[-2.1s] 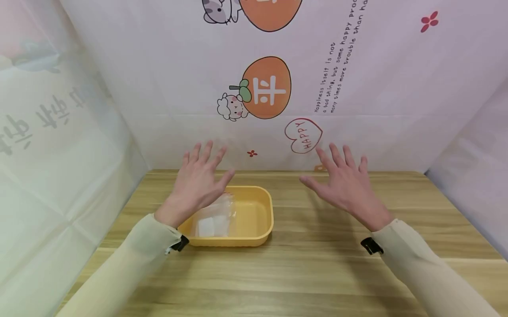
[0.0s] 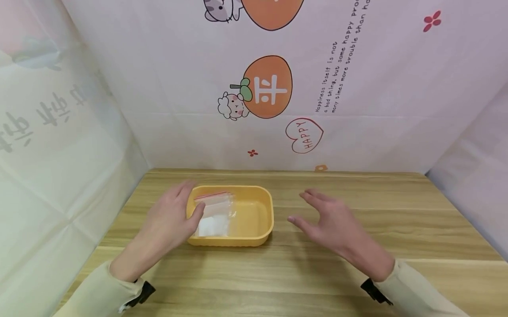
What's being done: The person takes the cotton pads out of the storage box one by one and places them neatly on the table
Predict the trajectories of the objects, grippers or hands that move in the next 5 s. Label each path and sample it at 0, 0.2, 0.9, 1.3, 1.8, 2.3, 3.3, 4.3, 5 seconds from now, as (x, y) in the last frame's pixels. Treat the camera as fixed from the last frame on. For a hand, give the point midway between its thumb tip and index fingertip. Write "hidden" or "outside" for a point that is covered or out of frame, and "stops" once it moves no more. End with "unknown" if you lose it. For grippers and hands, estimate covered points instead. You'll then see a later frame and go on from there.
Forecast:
yellow plastic storage box: (227, 216) (227, 216) (227, 216) (226, 216) (225, 217) (229, 217) (237, 216) (243, 216) (244, 215)
cotton pad in clear zip bag: (214, 215) (214, 215) (214, 215) (214, 215) (214, 215) (214, 215) (214, 215) (214, 215) (229, 215)
left hand: (204, 194) (195, 204) (190, 219) (189, 220) (189, 221) (193, 221) (201, 219) (206, 218) (208, 217)
right hand: (300, 206) (295, 215) (285, 229) (286, 228) (280, 224) (281, 223) (270, 216) (249, 212) (244, 213)

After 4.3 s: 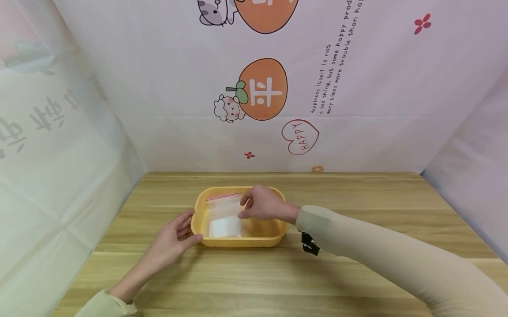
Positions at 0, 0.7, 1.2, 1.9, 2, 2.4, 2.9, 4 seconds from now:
cotton pad in clear zip bag: (226, 217) (225, 216) (231, 213) (229, 212) (229, 212) (233, 208) (258, 199) (313, 204)
right hand: (246, 213) (241, 215) (246, 209) (237, 210) (237, 210) (242, 204) (267, 184) (320, 197)

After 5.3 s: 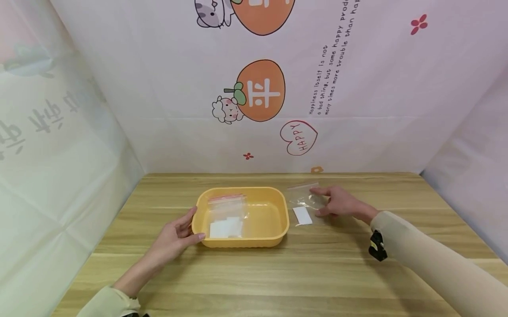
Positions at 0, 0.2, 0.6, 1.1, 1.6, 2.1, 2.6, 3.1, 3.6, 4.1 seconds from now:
cotton pad in clear zip bag: (306, 204) (306, 204) (306, 203) (307, 207) (291, 199) stops
right hand: (317, 201) (317, 201) (318, 202) (322, 203) (316, 199) (274, 203) (249, 213) (241, 218) (246, 214) (251, 205)

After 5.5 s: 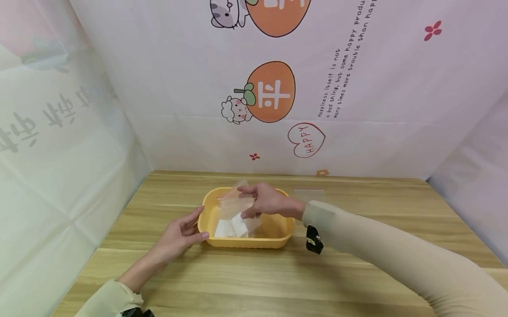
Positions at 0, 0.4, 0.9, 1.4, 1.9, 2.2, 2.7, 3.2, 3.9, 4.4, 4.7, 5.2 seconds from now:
cotton pad in clear zip bag: (241, 210) (253, 201) (296, 184) (338, 196) (346, 205) (349, 205) (350, 208) (350, 208) (350, 211) (346, 207) stops
right hand: (244, 203) (255, 193) (299, 175) (340, 185) (347, 195) (350, 197) (349, 202) (349, 203) (352, 201) (327, 203) (300, 206) (268, 214)

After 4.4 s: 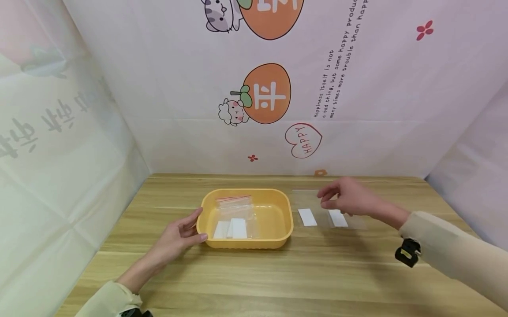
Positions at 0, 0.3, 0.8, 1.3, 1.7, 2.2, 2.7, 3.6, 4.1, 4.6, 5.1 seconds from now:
cotton pad in clear zip bag: (240, 218) (240, 218) (240, 218) (240, 218) (238, 219) (234, 218) (235, 211) (281, 197) (325, 224) (334, 259) (329, 266)
right hand: (324, 202) (297, 206) (266, 215) (259, 216) (248, 215) (233, 213) (238, 206) (287, 191) (334, 216) (341, 250) (336, 258)

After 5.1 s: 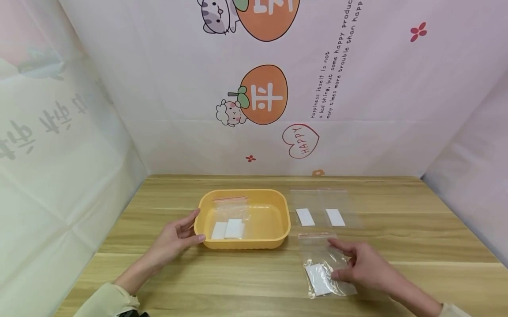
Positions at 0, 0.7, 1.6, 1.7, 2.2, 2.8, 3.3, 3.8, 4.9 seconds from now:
right hand: (333, 258) (338, 264) (334, 264) (334, 262) (316, 228) (260, 215) (246, 218) (245, 219) (243, 208)

